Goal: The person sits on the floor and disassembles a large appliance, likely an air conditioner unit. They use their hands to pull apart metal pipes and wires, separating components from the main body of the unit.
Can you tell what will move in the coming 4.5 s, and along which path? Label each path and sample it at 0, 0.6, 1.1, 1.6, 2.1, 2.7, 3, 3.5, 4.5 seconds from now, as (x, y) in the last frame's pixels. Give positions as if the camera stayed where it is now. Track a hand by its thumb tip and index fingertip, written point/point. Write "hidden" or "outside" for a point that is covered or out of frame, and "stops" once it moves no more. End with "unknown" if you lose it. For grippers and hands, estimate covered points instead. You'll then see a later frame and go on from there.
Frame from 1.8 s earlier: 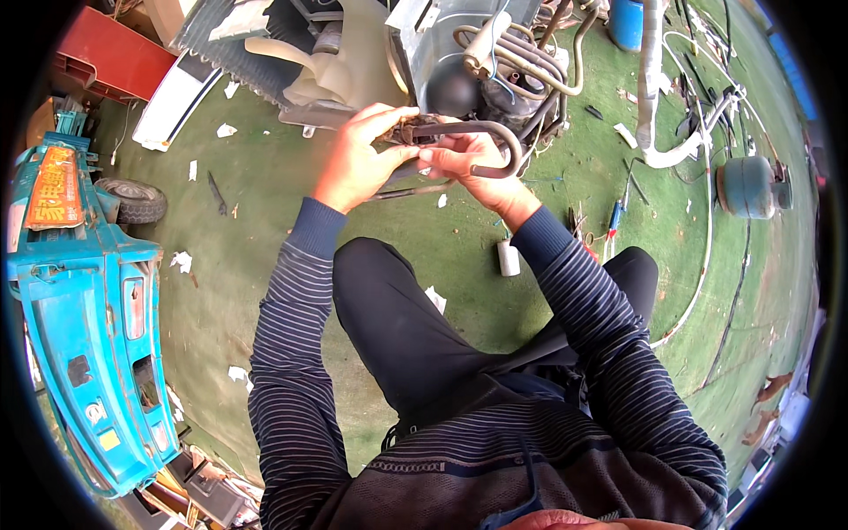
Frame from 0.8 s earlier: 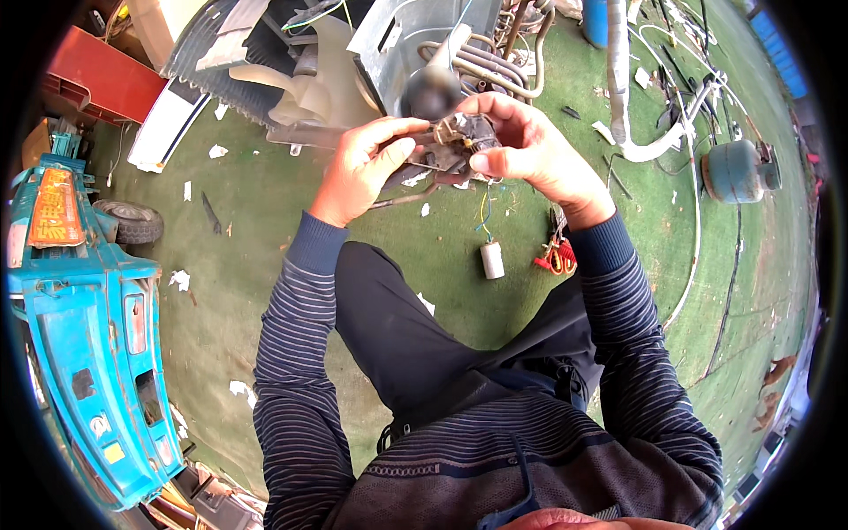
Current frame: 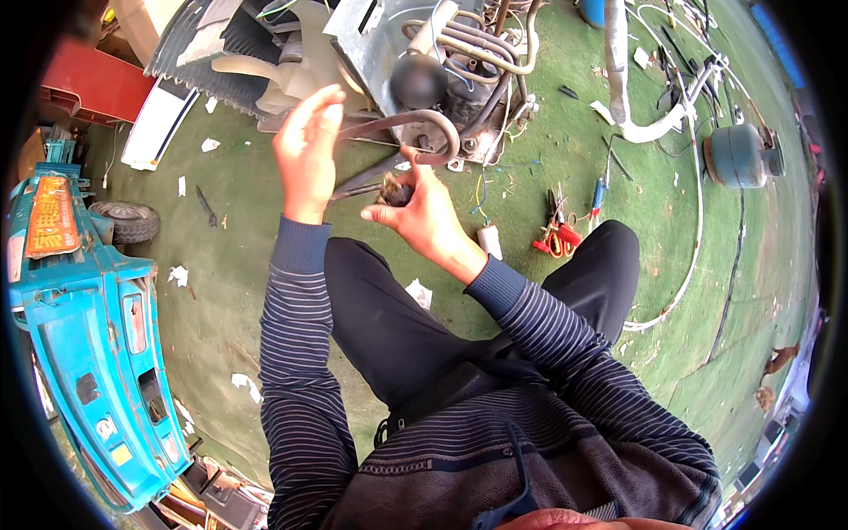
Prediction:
bent copper pipe: (391, 121) (388, 129) (398, 120) (400, 88) (436, 33) (423, 72) (419, 75) (418, 96) (494, 28)
small black rubber damper block: (395, 192) (471, 244) stops
left hand: (330, 112)/(329, 95) (297, 179)/(332, 189) (290, 160)/(317, 176) (252, 118)/(284, 148) (281, 2)/(298, 63) (280, 26)/(293, 46) (293, 7)/(294, 52) (286, 9)/(281, 58) (266, 37)/(295, 37)
right hand: (373, 219)/(410, 158) (453, 152)/(445, 129) (452, 160)/(461, 137) (432, 140)/(449, 129) (403, 126)/(432, 118) (461, 150)/(476, 121) (487, 136)/(492, 128) (474, 93)/(467, 94) (503, 74)/(490, 78)

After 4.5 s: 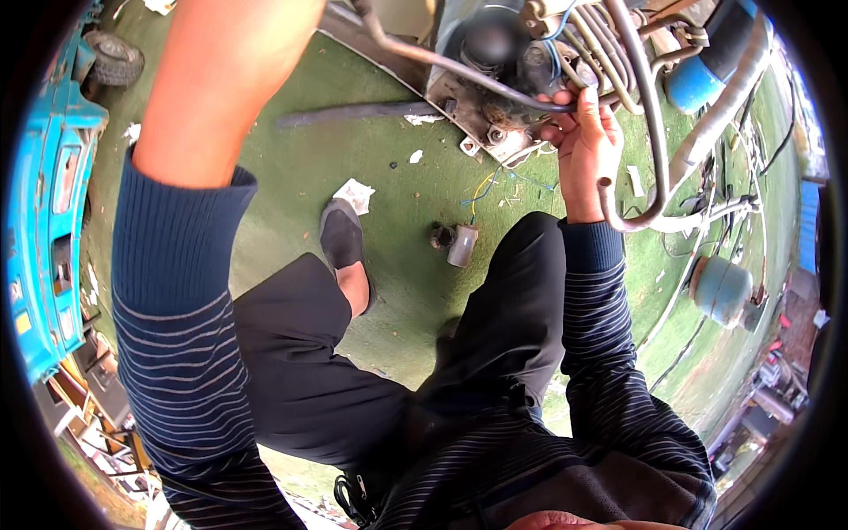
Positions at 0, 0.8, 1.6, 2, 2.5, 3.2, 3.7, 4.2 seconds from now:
bent copper pipe: (633, 46) (591, 22) (453, 40) (472, 47) (545, 26) (621, 59) (644, 50) (633, 30)
right hand: (588, 92)/(570, 88) (574, 93)/(559, 91) (495, 151)/(485, 156) (521, 151)/(508, 155) (638, 33)/(639, 28) (588, 23)/(593, 23) (610, 23)/(611, 24) (614, 36)/(607, 21)

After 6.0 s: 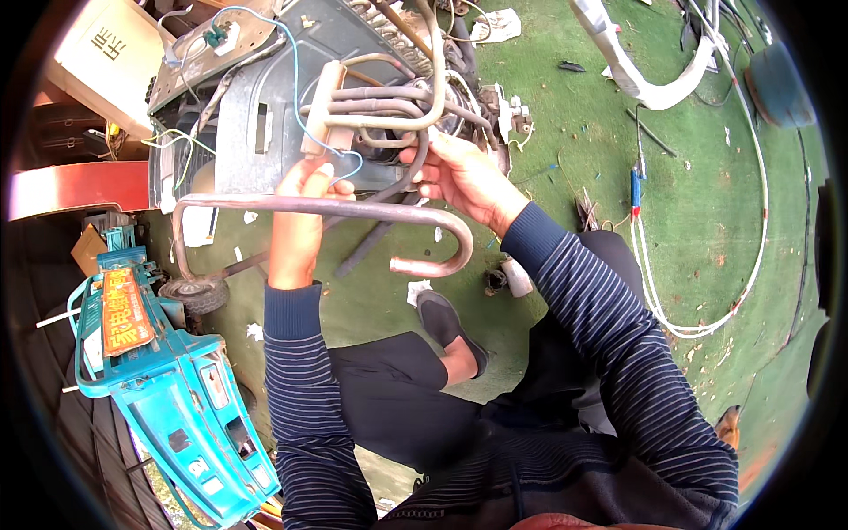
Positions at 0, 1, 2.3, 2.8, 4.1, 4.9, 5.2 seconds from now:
bent copper pipe: (325, 207) (318, 227) (340, 165) (402, 80) (299, 94) (401, 190) (376, 176)
left hand: (330, 170)/(334, 158) (368, 153)/(348, 114) (378, 162)/(365, 149) (304, 250)/(307, 255) (296, 288)/(275, 268) (315, 305)/(292, 268) (285, 267)/(288, 254)
right hand: (429, 130)/(404, 143) (386, 151)/(386, 136) (445, 153)/(440, 151) (479, 129)/(459, 140) (417, 119)/(431, 134) (429, 123)/(437, 132) (405, 125)/(416, 127)

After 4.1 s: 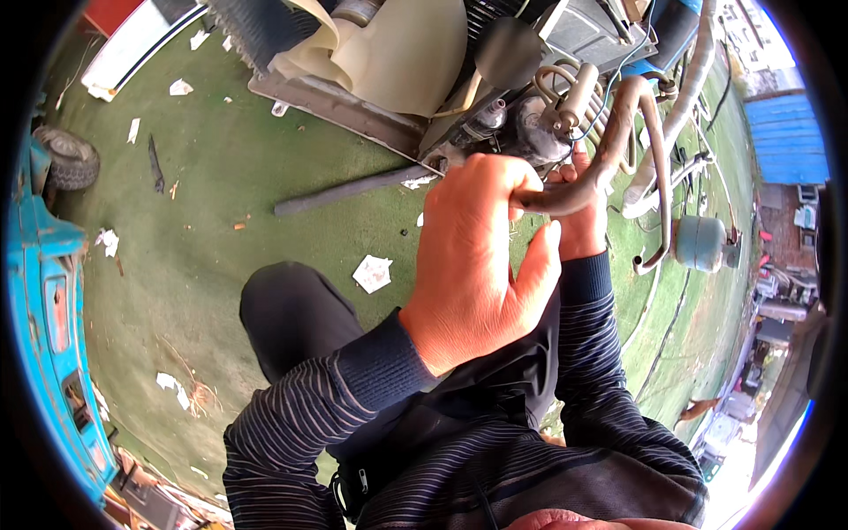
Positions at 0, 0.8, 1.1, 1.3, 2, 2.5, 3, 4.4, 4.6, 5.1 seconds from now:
bent copper pipe: (645, 99) (604, 193) (597, 158) (603, 145) (523, 167) (523, 171) (505, 169) (499, 169) (509, 169) (493, 169)
left hand: (545, 227)/(532, 185) (491, 254)/(498, 192) (471, 182)/(471, 167) (476, 145)/(476, 152) (515, 118)/(514, 155) (479, 167)/(483, 138) (494, 124)/(517, 125) (533, 60)/(540, 90) (533, 62)/(534, 90) (530, 61)/(520, 101)
right hand: (582, 144)/(576, 158) (576, 149)/(567, 156) (573, 140)/(567, 144) (582, 148)/(575, 140) (599, 157)/(587, 164) (603, 184)/(577, 156) (584, 144)/(575, 159) (601, 151)/(585, 154) (592, 145)/(574, 147) (582, 139)/(566, 145)

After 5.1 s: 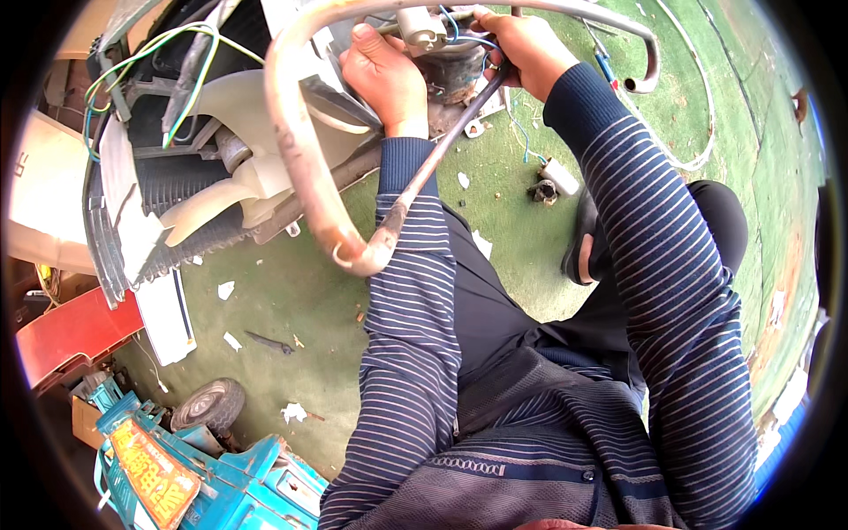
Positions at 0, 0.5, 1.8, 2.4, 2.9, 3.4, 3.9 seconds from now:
bent copper pipe: (444, 143) (472, 9) (506, 16) stops
left hand: (360, 27)/(404, 47) (368, 33)/(374, 22) (456, 168)/(460, 165) (446, 158)/(441, 142) (428, 129)/(420, 127) (468, 184)/(467, 176) (594, 174)/(597, 167)
right hand: (482, 10)/(479, 29) (539, 40)/(510, 53) (521, 276)/(520, 262) (520, 305)/(515, 288) (517, 320)/(511, 294) (436, 288)/(439, 263) (475, 259)/(481, 241)

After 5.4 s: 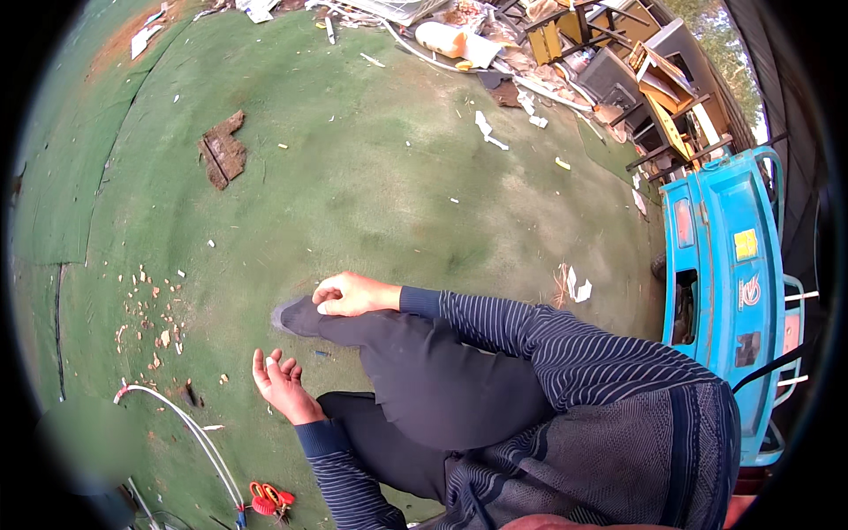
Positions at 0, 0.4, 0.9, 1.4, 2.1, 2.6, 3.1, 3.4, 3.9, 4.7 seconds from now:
brown felt pad: (501, 90) (501, 90) (501, 90) (501, 90) (501, 90) (501, 90) (500, 77) (501, 46) (505, 148) (442, 527)
left hand: (269, 361)/(260, 352) (312, 351)/(285, 327) (478, 349)/(449, 292) (419, 360)/(360, 343) (566, 105)/(531, 97) (568, 87)/(542, 77) (564, 95)/(542, 87) (542, 88)/(537, 103) (557, 199)/(535, 208) (507, 525)/(495, 509)
right hand: (322, 307)/(318, 297) (525, 198)/(520, 188) (518, 203)/(524, 201) (638, 194)/(632, 197) (579, 79)/(578, 82) (500, 84)/(491, 72) (514, 64)/(509, 68) (522, 27)/(520, 31) (516, 75)/(514, 85) outside/(366, 525)

